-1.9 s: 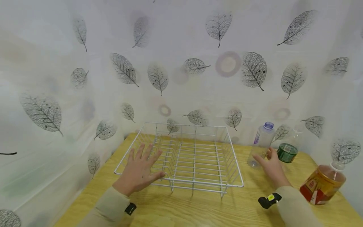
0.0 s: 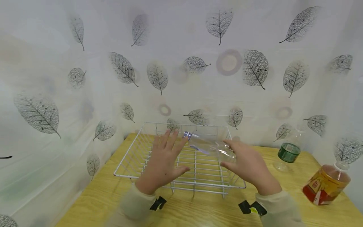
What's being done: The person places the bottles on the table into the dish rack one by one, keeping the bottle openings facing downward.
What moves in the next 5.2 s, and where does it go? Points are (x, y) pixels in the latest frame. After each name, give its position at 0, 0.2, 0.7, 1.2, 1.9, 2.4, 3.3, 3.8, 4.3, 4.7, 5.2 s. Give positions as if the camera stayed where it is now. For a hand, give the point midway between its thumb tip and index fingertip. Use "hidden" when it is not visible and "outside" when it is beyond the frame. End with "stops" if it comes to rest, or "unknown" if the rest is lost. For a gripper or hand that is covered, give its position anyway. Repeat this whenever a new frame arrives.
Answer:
clear bottle with purple label: (210, 147) (204, 153) (200, 161) (199, 163) (200, 164) (202, 160) (212, 151) (214, 153) (215, 153) (217, 153) (219, 154)
left hand: (189, 153) (197, 156) (198, 161) (197, 163) (197, 166) (195, 163) (203, 160) (208, 162) (209, 161) (201, 158) (179, 154)
right hand: (221, 152) (215, 156) (208, 163) (205, 165) (205, 164) (211, 152) (217, 144) (216, 145) (218, 143) (220, 141) (223, 140)

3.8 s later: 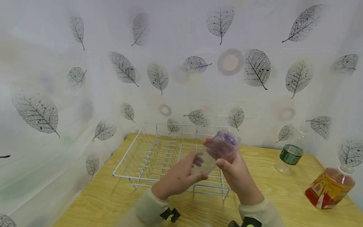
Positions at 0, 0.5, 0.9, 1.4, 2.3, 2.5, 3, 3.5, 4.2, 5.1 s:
clear bottle with purple label: (213, 154) (215, 155) (216, 155) (219, 155) (220, 155) (219, 156) (219, 153) (214, 134) (195, 123) (191, 126)
left hand: (208, 163) (209, 163) (200, 160) (178, 155) (131, 151) (128, 152) (125, 157) stops
right hand: (216, 146) (217, 144) (220, 142) (223, 141) (223, 141) (222, 140) (223, 139) (216, 120) (195, 109) (191, 114)

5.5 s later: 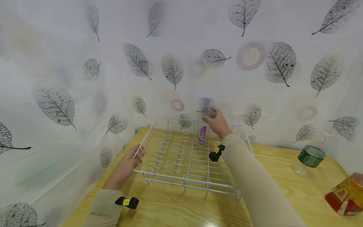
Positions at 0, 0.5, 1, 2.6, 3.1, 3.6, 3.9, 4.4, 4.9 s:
bottle with red and gold label: (351, 194) (351, 194) (351, 194) (351, 194) (351, 194) (351, 194) (357, 195) (357, 195) (358, 191)
right hand: (207, 112) (208, 114) (209, 112) (305, 139) unknown

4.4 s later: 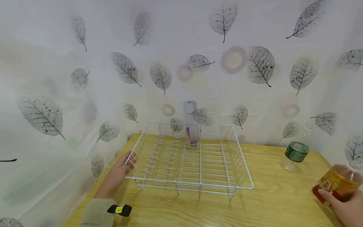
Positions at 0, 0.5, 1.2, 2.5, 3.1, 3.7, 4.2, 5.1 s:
bottle with red and gold label: (337, 185) (338, 182) (295, 166) (213, 158) (207, 161) (207, 163) (207, 163) (207, 154)
left hand: (129, 158) (130, 156) (134, 145) (205, 159) (206, 162) (206, 163) (206, 163) (204, 155)
right hand: (331, 189) (331, 181) (294, 166) (220, 159) (211, 162) (210, 163) (208, 163) (221, 145)

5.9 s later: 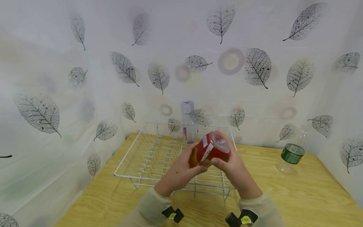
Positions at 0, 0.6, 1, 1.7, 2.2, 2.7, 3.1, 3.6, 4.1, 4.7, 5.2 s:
bottle with red and gold label: (207, 151) (211, 154) (210, 155) (214, 157) (216, 157) (217, 157) (217, 157) (217, 156) (218, 149) (213, 129) (207, 125)
left hand: (205, 154) (210, 158) (210, 159) (193, 158) (166, 153) (142, 148) (130, 149) (129, 152) stops
right hand: (214, 143) (208, 146) (207, 148) (212, 145) (214, 144) (216, 144) (215, 144) (216, 144) (218, 138) (213, 117) (209, 112)

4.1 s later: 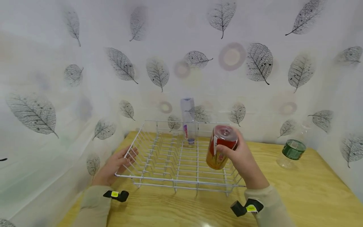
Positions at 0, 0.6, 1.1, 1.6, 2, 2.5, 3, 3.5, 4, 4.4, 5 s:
bottle with red and gold label: (221, 148) (216, 127) (209, 122) (206, 125) stops
right hand: (221, 135) (215, 114) (210, 109) (206, 113) (206, 114) (206, 116) (210, 113) (219, 108) (233, 107) (245, 110) (268, 117)

